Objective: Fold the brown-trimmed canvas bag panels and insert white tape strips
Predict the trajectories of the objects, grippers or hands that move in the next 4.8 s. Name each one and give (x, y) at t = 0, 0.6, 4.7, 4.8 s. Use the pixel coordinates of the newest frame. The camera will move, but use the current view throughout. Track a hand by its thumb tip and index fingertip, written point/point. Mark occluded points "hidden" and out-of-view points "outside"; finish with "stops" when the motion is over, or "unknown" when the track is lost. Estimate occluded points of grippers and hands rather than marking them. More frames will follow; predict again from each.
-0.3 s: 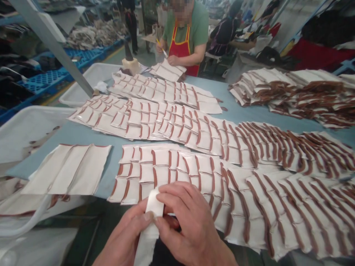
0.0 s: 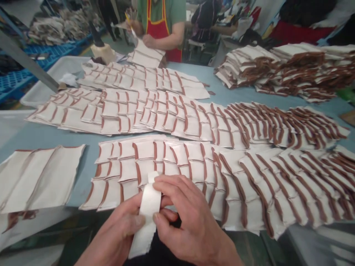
bundle of white tape strips: (147, 216) (158, 256) outside outside
left hand: (146, 214)/(160, 196) (158, 245)/(165, 220) outside outside
right hand: (165, 209)/(152, 190) (173, 241)/(159, 233) outside outside

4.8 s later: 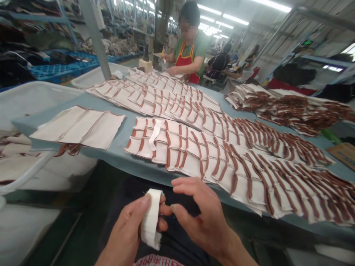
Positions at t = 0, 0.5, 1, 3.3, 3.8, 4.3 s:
bundle of white tape strips: (151, 218) (166, 229) (162, 224) hidden (161, 215) (166, 222)
left hand: (153, 193)/(164, 201) (167, 208)/(173, 211) (168, 217)/(173, 210) unknown
right hand: (175, 196)/(172, 191) (170, 215)/(166, 209) (172, 204)/(168, 209) (170, 131)/(170, 134) (173, 206)/(170, 199) (176, 228)/(170, 218)

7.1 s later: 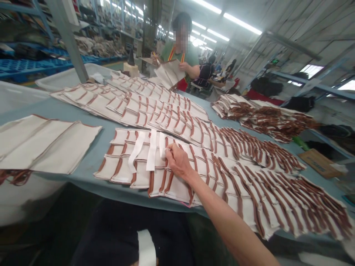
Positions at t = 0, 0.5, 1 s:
white tape strip: (163, 146) (165, 159) (165, 159)
right hand: (167, 150)/(167, 154) (170, 229)/(166, 222) outside

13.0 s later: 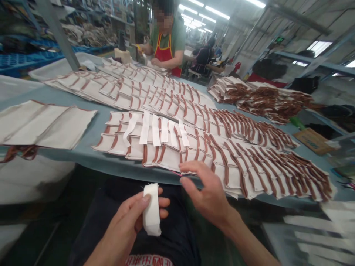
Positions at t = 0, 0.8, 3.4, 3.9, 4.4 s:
bundle of white tape strips: (151, 210) (148, 226) hidden (147, 213) (145, 229)
left hand: (152, 190)/(159, 190) (146, 200)/(151, 207) unknown
right hand: (183, 174)/(180, 170) (157, 215)/(155, 226) (195, 137)/(196, 141) (176, 198)/(173, 187) (151, 231)/(142, 234)

